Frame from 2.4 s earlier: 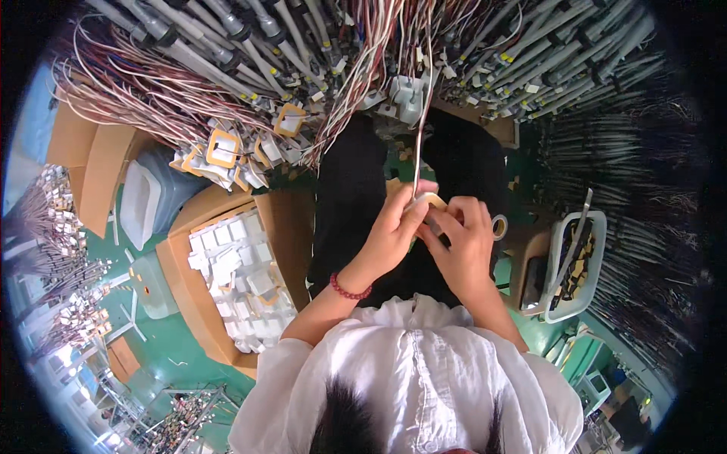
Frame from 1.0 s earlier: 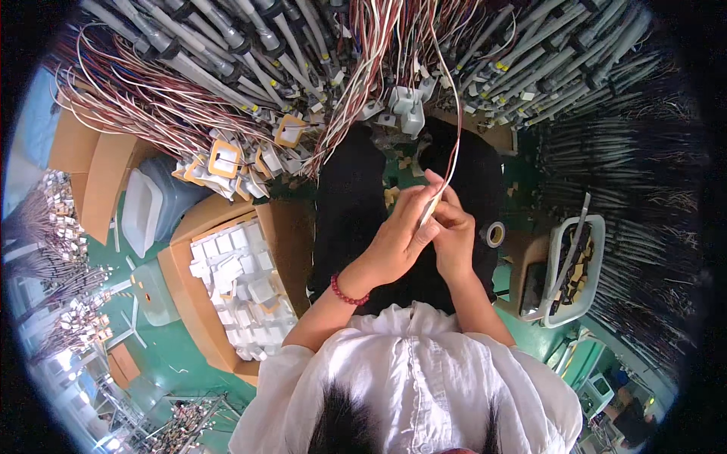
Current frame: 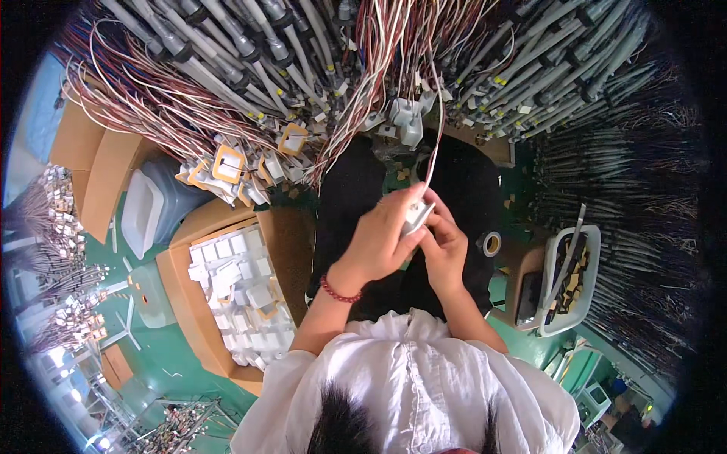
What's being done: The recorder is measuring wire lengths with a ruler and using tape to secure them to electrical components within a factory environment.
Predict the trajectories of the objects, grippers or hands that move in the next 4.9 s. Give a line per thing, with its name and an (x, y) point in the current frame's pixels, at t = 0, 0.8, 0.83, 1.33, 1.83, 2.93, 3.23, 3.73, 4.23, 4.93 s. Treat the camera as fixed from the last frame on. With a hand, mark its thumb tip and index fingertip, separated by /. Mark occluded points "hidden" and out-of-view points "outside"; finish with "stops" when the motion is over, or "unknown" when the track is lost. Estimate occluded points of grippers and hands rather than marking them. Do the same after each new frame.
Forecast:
white plastic housing with yellow rim: (417, 217) (396, 171) (395, 171) (401, 179) (414, 174) (421, 181) (426, 179) (429, 180) (430, 184) (404, 191)
red and white wire lead: (438, 131) (403, 123) (403, 123) (424, 131) (427, 127) (439, 127) (442, 127) (449, 126) (451, 128) (429, 135)
left hand: (420, 229)/(413, 185) (400, 198)/(417, 198) (399, 197)/(415, 195) (406, 207)/(411, 182) (365, 208)/(414, 190) (388, 223)/(413, 197) (391, 232)/(414, 197) (358, 210)/(413, 195) (386, 231)/(412, 202) (361, 262)/(387, 227)
right hand: (415, 230)/(414, 219) (411, 246)/(396, 247) (411, 247)/(396, 246) (435, 209)/(424, 217) (417, 196)/(406, 203) (404, 224)/(404, 217) (409, 221)/(407, 212) (410, 221)/(408, 215) (407, 221)/(411, 213) (404, 228)/(392, 216)

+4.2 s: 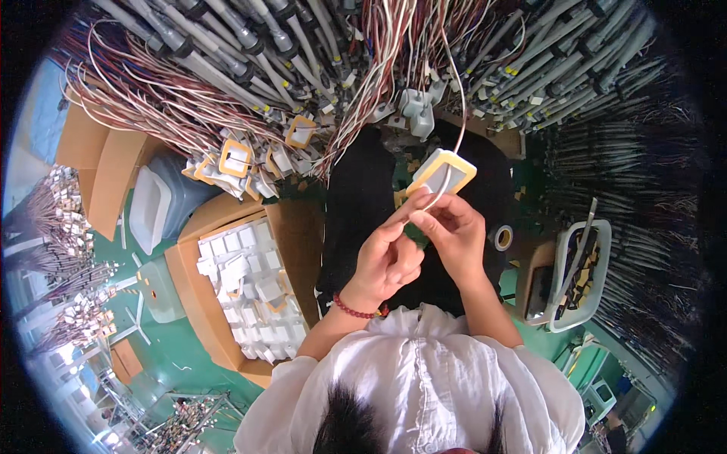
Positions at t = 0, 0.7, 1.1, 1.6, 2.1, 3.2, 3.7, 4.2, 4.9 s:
white plastic housing with yellow rim: (442, 176) (416, 184) (415, 180) (421, 181) (444, 180) (434, 176) (421, 167) (428, 175) (412, 162)
red and white wire lead: (463, 119) (441, 126) (440, 123) (446, 122) (460, 125) (443, 109) (436, 108) (448, 111) (431, 98)
left hand: (397, 224)/(423, 194) (371, 256)/(398, 220) (378, 265)/(397, 223) (386, 269)/(403, 224) (377, 235)/(371, 211) (408, 212)/(419, 212) (397, 199)/(405, 185) (403, 213)/(407, 206) (381, 206)/(393, 181)
right hand: (419, 215)/(423, 206) (415, 221)/(403, 210) (417, 218)/(409, 209) (422, 216)/(411, 210) (434, 228)/(427, 217) (567, 257)/(569, 264) (598, 263)/(600, 262) (423, 233)/(428, 216) (429, 223)/(426, 224)

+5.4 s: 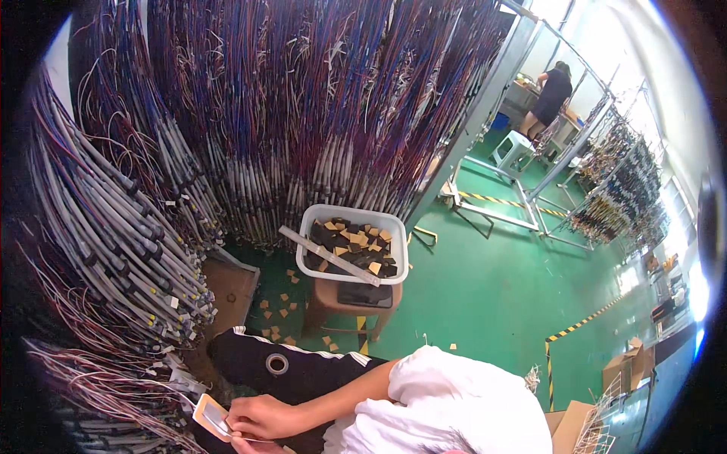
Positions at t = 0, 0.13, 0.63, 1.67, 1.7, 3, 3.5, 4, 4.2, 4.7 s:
white plastic housing with yellow rim: (212, 417) (213, 417) (204, 423) (188, 406) (193, 407) (195, 406) (199, 402) (208, 399) (208, 400) (211, 410)
red and white wire lead: (169, 388) (169, 389) (165, 390) (156, 387) (154, 393) (162, 390) (161, 386) (165, 379) (166, 381) (162, 396)
dark gray foam pad: hidden hidden (230, 434) (214, 426) (222, 426) (241, 435) (246, 435) (256, 428) (261, 427) (262, 432)
left hand: (231, 440)/(225, 422) (232, 438)/(229, 423) (231, 443)/(224, 431) (244, 450)/(248, 442) (244, 451)/(248, 442) (255, 443)/(259, 436) (259, 444)/(263, 439) (271, 435)/(270, 429) (273, 434)/(271, 428) (196, 440)/(175, 416)
right hand: (237, 428)/(237, 424) (237, 425)/(237, 422) (251, 422)/(249, 421) (205, 415)/(200, 416) (216, 415)/(211, 415) (242, 427)/(246, 429) (246, 423)/(245, 431) (256, 435)/(245, 430) (254, 432)/(251, 432) (250, 426)/(261, 437)

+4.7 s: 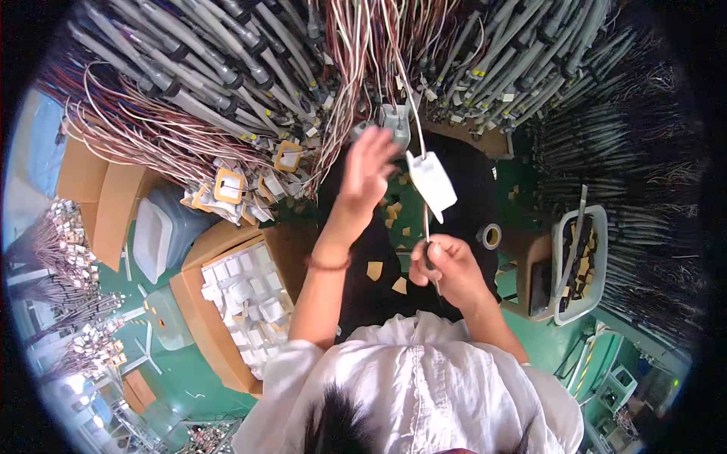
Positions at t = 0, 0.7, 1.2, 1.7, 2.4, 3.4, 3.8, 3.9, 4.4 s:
white plastic housing with yellow rim: (432, 184) (420, 245) (421, 271) (420, 275) (428, 272) (405, 235) (389, 249) (406, 250) (413, 253)
red and white wire lead: (415, 113) (407, 155) (423, 163) (452, 158) (459, 147) (398, 138) (387, 138) (410, 147) (437, 156)
roll of gray tape: (490, 236) (490, 236) (490, 236) (490, 236) (490, 236) (490, 236) (490, 236) (493, 238) (452, 268)
left hand: (386, 178)/(385, 134) (424, 261)/(419, 229) (414, 282)/(411, 229) (429, 287)/(412, 227) (431, 276)/(421, 219) (373, 222)/(404, 211) (395, 241)/(386, 212) (409, 250)/(391, 205) (437, 279)/(434, 253)
right hand: (438, 243)/(418, 253) (434, 257)/(425, 254) (436, 265)/(427, 251) (427, 261)/(428, 255) (435, 250)/(432, 247) (417, 272)/(407, 273) (478, 255)/(484, 221) (486, 253)/(485, 219) (442, 299)/(455, 232)

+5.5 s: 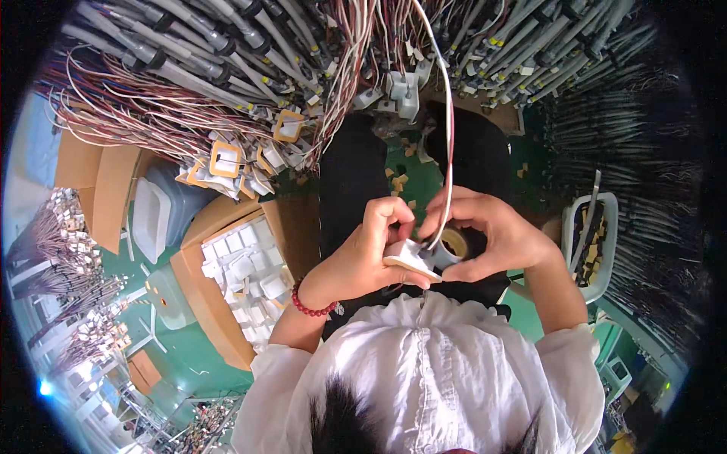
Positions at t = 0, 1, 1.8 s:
white plastic housing with yellow rim: (410, 260) (411, 261) (396, 264)
red and white wire lead: (450, 131) (465, 124) (479, 119)
roll of gray tape: (450, 246) (428, 261) (433, 257)
left hand: (426, 288)/(403, 215) (425, 282)/(410, 225) (395, 252)/(403, 238)

